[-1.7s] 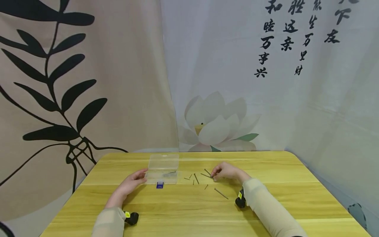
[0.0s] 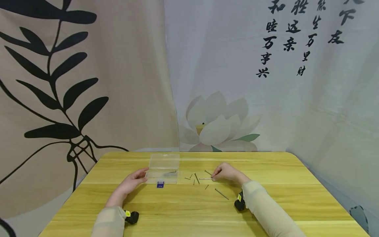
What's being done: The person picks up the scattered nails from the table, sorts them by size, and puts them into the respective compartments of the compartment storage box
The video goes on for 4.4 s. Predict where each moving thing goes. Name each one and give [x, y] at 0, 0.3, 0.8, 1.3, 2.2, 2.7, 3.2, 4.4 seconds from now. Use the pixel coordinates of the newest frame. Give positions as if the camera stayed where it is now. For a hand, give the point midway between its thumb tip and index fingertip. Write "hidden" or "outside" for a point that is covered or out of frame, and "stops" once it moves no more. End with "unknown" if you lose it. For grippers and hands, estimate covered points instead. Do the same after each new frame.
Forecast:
long metal nail: [205, 178] [206, 179] [206, 180] [206, 179] [206, 165] [202, 161] [201, 159] [179, 160]
right hand: [209, 179] [209, 178] [209, 178] [210, 176] [208, 162] [205, 158] [203, 157] [182, 159]

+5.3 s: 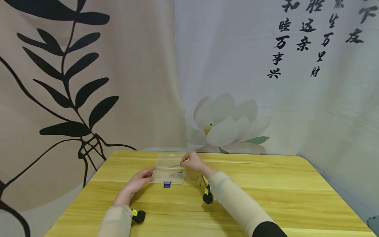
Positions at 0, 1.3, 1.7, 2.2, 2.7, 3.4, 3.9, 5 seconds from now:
long metal nail: [175, 167] [166, 172] hidden hidden hidden hidden hidden hidden
right hand: [177, 164] [169, 169] [175, 166] [194, 164] [213, 178] [221, 191] [221, 192] [224, 193]

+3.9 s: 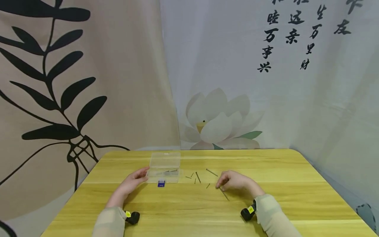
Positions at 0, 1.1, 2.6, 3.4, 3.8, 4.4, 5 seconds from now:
long metal nail: [224, 194] [216, 194] [221, 170] [216, 167] [205, 164] [189, 163] [174, 162]
right hand: [215, 189] [218, 190] [223, 170] [218, 167] [207, 163] [191, 163] [177, 161]

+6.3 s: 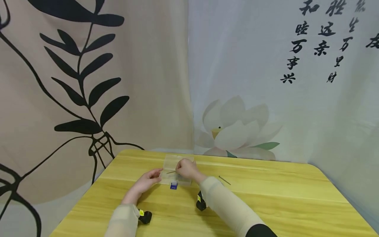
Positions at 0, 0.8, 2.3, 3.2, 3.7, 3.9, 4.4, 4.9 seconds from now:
long metal nail: [224, 180] hidden [224, 180] [223, 183] [223, 182] [222, 180] [223, 174] [222, 167]
right hand: [174, 171] [187, 165] [221, 180] [222, 182] [223, 181] [222, 181] [222, 176] [221, 168]

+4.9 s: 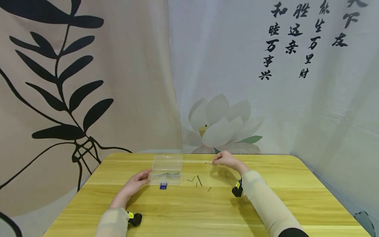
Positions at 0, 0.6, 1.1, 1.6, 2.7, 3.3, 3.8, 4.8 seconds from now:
long metal nail: [210, 163] [210, 160] [205, 162] [196, 164] [174, 166] [164, 169] [162, 171] hidden
right hand: [209, 163] [209, 161] [204, 162] [194, 164] [174, 167] [166, 169] [162, 172] [180, 163]

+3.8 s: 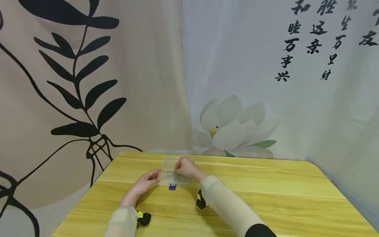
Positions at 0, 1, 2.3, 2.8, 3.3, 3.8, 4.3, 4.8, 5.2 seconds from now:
long metal nail: [210, 183] [210, 183] [210, 183] [210, 185] [210, 185] [207, 184] [207, 183] [209, 170] [213, 159]
right hand: [172, 172] [190, 164] [204, 177] [204, 179] [206, 179] [208, 179] [207, 177] [211, 168] [215, 157]

